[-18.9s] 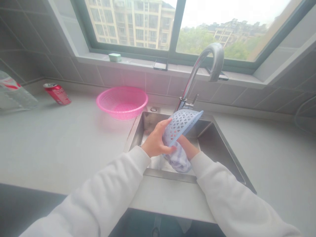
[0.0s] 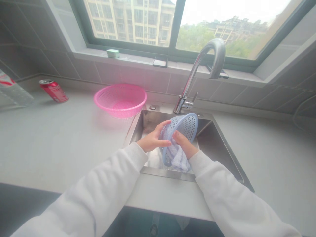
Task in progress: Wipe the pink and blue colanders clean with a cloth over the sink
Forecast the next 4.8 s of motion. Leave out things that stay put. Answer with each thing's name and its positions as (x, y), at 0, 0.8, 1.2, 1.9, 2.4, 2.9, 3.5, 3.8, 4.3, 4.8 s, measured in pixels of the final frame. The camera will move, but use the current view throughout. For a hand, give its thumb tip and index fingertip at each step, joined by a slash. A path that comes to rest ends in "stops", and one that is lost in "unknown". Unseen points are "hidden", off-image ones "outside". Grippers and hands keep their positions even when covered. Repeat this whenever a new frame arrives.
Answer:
blue plastic colander: (180, 136) (179, 136) (178, 138) (178, 133) (176, 129) stops
right hand: (172, 131)/(163, 129) (172, 132)/(164, 130) (176, 128)/(164, 129) (177, 129)/(171, 126) (175, 128)/(169, 127) (173, 129)/(168, 127) (167, 134)/(164, 130) (177, 127)/(171, 126) stops

